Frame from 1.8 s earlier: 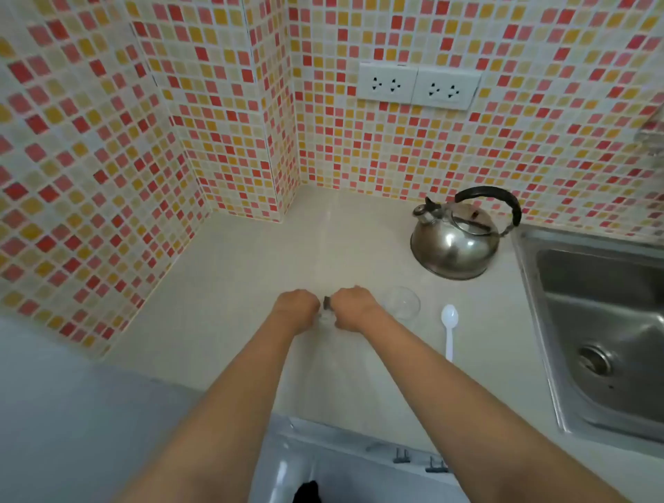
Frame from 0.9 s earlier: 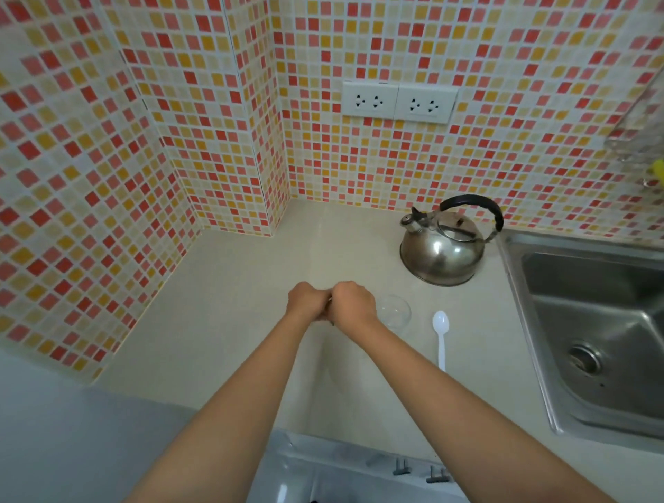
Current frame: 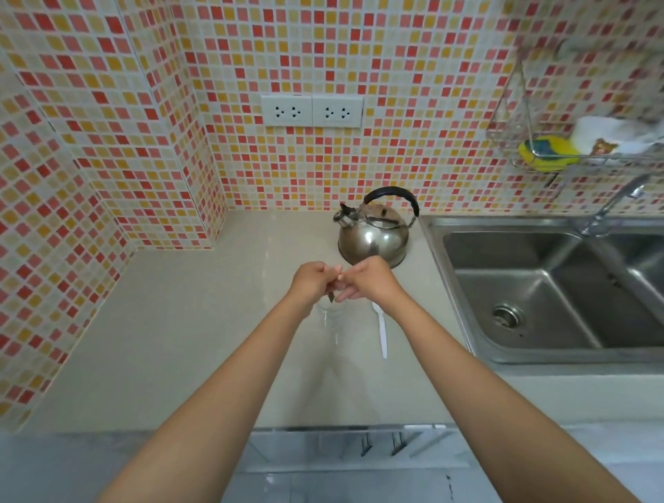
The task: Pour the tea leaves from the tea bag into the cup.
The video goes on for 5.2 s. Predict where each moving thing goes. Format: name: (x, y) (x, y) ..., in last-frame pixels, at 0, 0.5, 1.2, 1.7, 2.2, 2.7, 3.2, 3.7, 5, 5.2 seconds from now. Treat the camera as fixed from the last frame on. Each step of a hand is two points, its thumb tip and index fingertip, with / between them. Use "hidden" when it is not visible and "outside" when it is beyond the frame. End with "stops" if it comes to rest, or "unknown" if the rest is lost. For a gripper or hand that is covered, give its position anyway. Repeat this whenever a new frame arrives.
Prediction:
small clear plastic bag of tea leaves: (332, 291) (332, 289) (329, 290) (329, 285) (335, 277) (331, 276) (328, 269) (315, 269) (326, 287) (327, 291)
white plastic spoon: (382, 329) (382, 329) (382, 329) (382, 329) (382, 329) (382, 329) (382, 329) (382, 329) (363, 295) (356, 297)
left hand: (339, 266)/(338, 280) (334, 265)/(334, 278) (322, 275)/(325, 280) (327, 269)/(319, 273) (334, 269)/(336, 255) (338, 281)/(341, 253) (338, 275)/(339, 251) (327, 273)/(322, 250) (326, 295)/(336, 274) (326, 298)/(340, 283)
right hand: (346, 280)/(339, 288) (335, 267)/(338, 283) (345, 276)/(340, 286) (342, 278)/(335, 289) (341, 267)/(343, 278) (331, 267)/(339, 277) (338, 263)/(342, 270) (377, 315)/(391, 317) (373, 297)/(366, 290) (365, 297)/(359, 291)

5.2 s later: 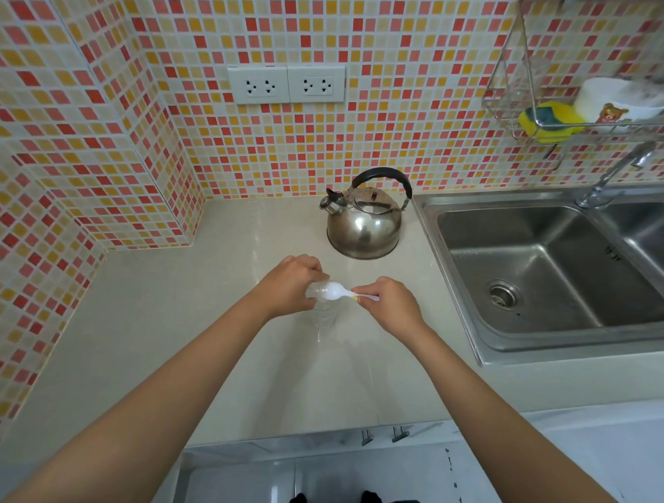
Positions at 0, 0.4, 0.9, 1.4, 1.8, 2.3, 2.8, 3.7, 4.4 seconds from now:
small clear plastic bag of tea leaves: (316, 289) (317, 292) (323, 299) (323, 305) (323, 303) (309, 284) (307, 281) (316, 287) (323, 302)
white plastic spoon: (349, 294) (347, 295) (348, 297) (348, 298) (350, 296) (345, 289) (338, 282) (352, 287) (350, 294)
left hand: (316, 297)/(330, 279) (311, 293)/(326, 280) (311, 283)/(318, 286) (322, 280)/(328, 286) (320, 283)/(324, 283) (310, 296)/(328, 266) (321, 296)/(328, 258) (316, 294)/(330, 274) (319, 279)/(322, 283)
right hand: (358, 294)/(351, 287) (360, 296)/(350, 290) (367, 297)/(362, 302) (371, 299)/(366, 306) (371, 297)/(364, 302) (358, 291)/(351, 288) (351, 281)/(344, 276) (364, 287)/(359, 284) (372, 295)/(361, 292)

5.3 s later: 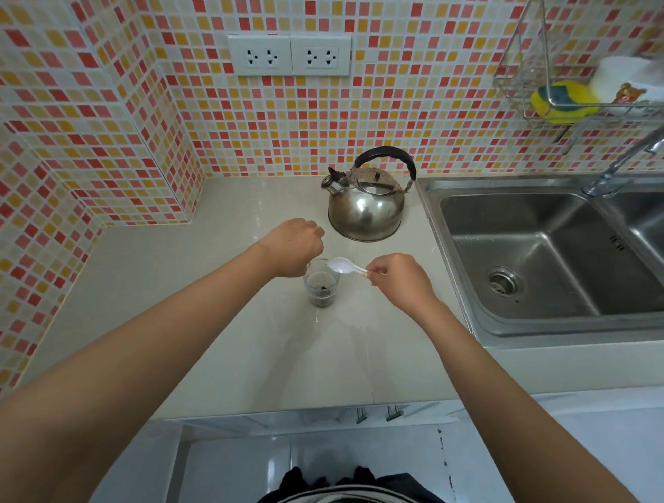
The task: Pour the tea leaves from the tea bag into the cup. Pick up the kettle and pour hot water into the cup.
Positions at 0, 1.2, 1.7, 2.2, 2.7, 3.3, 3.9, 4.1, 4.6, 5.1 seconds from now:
small clear plastic bag of tea leaves: hidden (291, 269) (291, 257) (299, 280) (298, 287) (293, 285) (283, 286) (286, 285) (265, 303) (265, 302)
white plastic spoon: (354, 269) (375, 302) stops
left hand: (302, 255)/(304, 250) (290, 270)/(300, 249) (311, 266)/(302, 226) (299, 264)/(300, 265) (301, 271)/(300, 272) (299, 267)/(302, 265) (284, 270)/(284, 267) (281, 272)/(281, 272) (263, 294)/(266, 294) (264, 282)/(269, 279)
right hand: (372, 273)/(366, 279) (371, 307)/(381, 307) (299, 259)/(304, 259) (311, 269)/(309, 270) (312, 271)/(307, 277) (308, 269)/(302, 273) (301, 274)/(296, 275) (301, 268)/(301, 270) (349, 258)/(349, 272) (376, 265)/(373, 272)

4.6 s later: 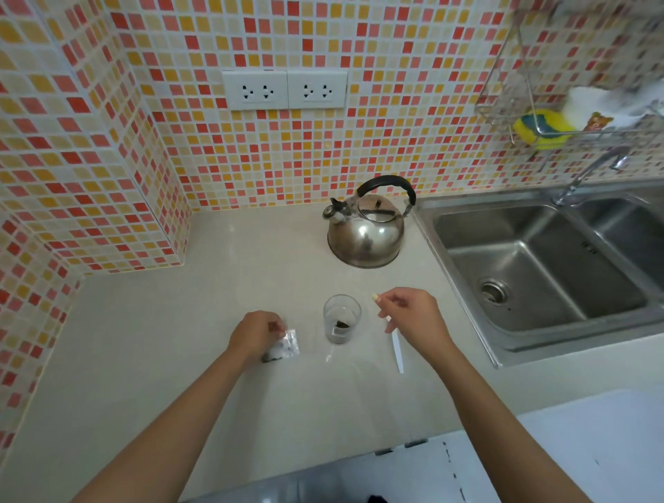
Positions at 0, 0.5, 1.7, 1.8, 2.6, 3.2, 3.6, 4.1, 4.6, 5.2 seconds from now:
steel kettle with black handle: (366, 229) (366, 229) (366, 229) (368, 229) (383, 217) (426, 267) (434, 293) (433, 299) (430, 300) (425, 295)
left hand: (277, 337)/(283, 337) (276, 323)/(281, 320) (335, 203)/(332, 197) (333, 202)/(332, 196) (342, 190)/(339, 180) (368, 239)/(369, 229) (374, 268)/(373, 258) (369, 279)/(366, 273) (362, 285)/(361, 277) (353, 285)/(346, 290)
right hand: (377, 295)/(377, 309) (400, 298)/(399, 306) (388, 189)/(381, 188) (387, 190)/(381, 189) (397, 172)/(386, 158) (435, 213)/(415, 194) (434, 247)/(414, 232) (421, 256)/(406, 253) (409, 261)/(394, 259) (398, 259)/(381, 253)

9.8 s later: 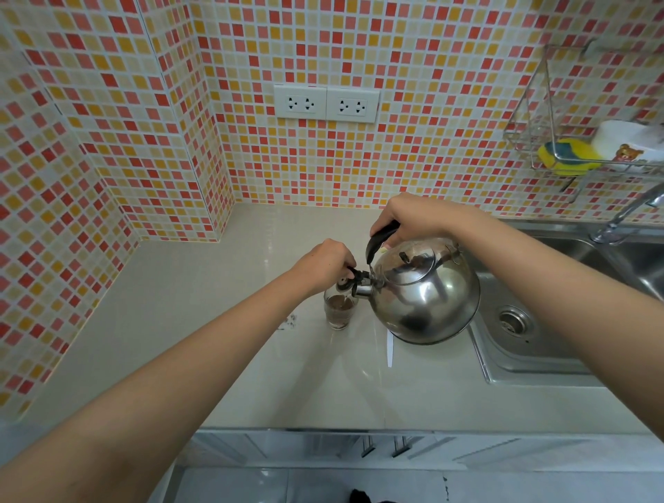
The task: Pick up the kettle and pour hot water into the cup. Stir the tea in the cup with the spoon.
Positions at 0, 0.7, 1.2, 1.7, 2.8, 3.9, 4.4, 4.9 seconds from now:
white plastic spoon: (390, 346) (390, 346) (390, 346) (390, 346) (390, 346) (389, 335) (418, 275) (360, 292)
steel kettle with black handle: (423, 288) (425, 273) (417, 224) (394, 228) (390, 234) stops
left hand: (349, 272)/(352, 266) (362, 246)/(365, 237) (366, 203)/(366, 198) (352, 211)/(353, 213) (360, 216)/(356, 202) (336, 319)/(332, 290) (338, 318)/(337, 288) (336, 318)/(338, 287)
right hand: (386, 246)/(372, 242) (423, 220)/(415, 215) (424, 181)/(417, 179) (406, 196)/(396, 195) (413, 210)/(404, 192) (390, 351)/(395, 358) (434, 276)/(430, 274) (366, 275)/(360, 280)

